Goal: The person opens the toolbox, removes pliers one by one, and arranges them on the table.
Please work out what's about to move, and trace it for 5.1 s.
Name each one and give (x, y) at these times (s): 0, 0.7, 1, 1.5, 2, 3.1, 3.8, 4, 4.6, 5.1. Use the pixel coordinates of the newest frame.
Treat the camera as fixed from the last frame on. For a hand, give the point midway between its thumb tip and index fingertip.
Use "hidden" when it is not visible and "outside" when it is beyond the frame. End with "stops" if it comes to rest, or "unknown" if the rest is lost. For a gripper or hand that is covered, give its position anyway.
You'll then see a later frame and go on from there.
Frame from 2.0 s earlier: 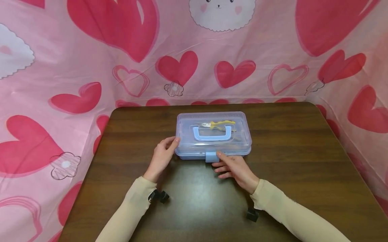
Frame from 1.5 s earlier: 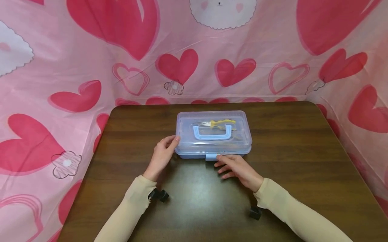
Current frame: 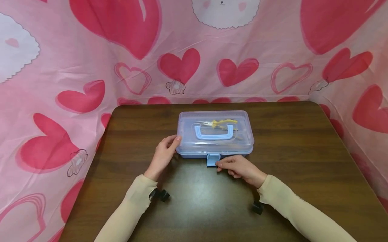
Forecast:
left hand: (179, 137) (179, 138) (179, 141) (179, 145) (179, 145) (177, 142) (175, 123) (175, 115) (173, 100) (174, 102)
right hand: (218, 167) (233, 165) (246, 162) (253, 147) (251, 146) (257, 143) (259, 122) (259, 115) (259, 107) (254, 103)

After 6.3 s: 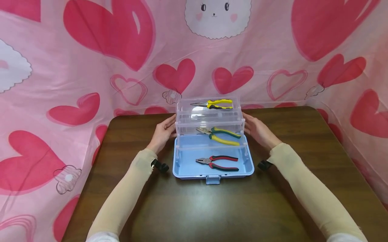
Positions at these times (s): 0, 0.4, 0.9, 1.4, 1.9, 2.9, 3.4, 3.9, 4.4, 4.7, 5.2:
yellow and black needle-nose pliers: (213, 105) (213, 105) (213, 105) (213, 105) (213, 105) (213, 103) (213, 103) (213, 102) (212, 100) (213, 98) (224, 100)
left hand: (176, 120) (178, 122) (178, 122) (174, 133) (172, 149) (175, 157) stops
right hand: (244, 113) (244, 116) (244, 117) (250, 111) (234, 102) (213, 101) (212, 102) (213, 103) (214, 101) (214, 98) (226, 103)

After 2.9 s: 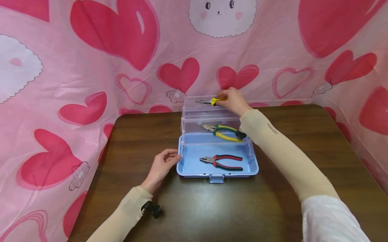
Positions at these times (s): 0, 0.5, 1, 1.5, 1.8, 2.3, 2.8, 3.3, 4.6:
yellow and black needle-nose pliers: (217, 101) (217, 102) (217, 101) (216, 99) (217, 96) (228, 99) (253, 111) (283, 124) (329, 146)
right hand: (217, 100) (216, 101) (217, 101) (218, 99) (219, 97) (230, 102) (256, 114) (287, 127) (334, 149)

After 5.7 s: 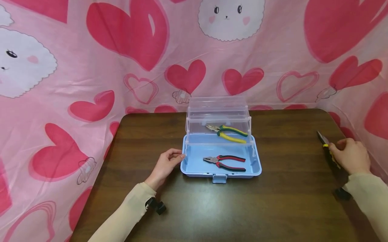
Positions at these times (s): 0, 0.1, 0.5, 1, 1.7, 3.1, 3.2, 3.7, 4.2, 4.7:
green and yellow pliers: (223, 131) (223, 131) (223, 131) (223, 131) (223, 131) (222, 131) (222, 131) (223, 133) (224, 131) (234, 130)
right hand: (340, 146) (338, 144) (315, 136) (282, 130) (240, 132) (224, 134) (224, 134) (225, 134) (226, 132) (237, 132)

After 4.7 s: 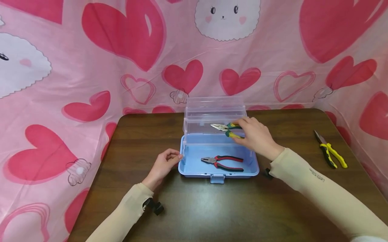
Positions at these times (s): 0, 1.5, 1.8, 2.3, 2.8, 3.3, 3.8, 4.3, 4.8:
green and yellow pliers: (232, 130) (300, 142) (303, 145) stops
right hand: (235, 132) (306, 146) (309, 148) (310, 152) (311, 151) (311, 150) (309, 146) (294, 143) (271, 145)

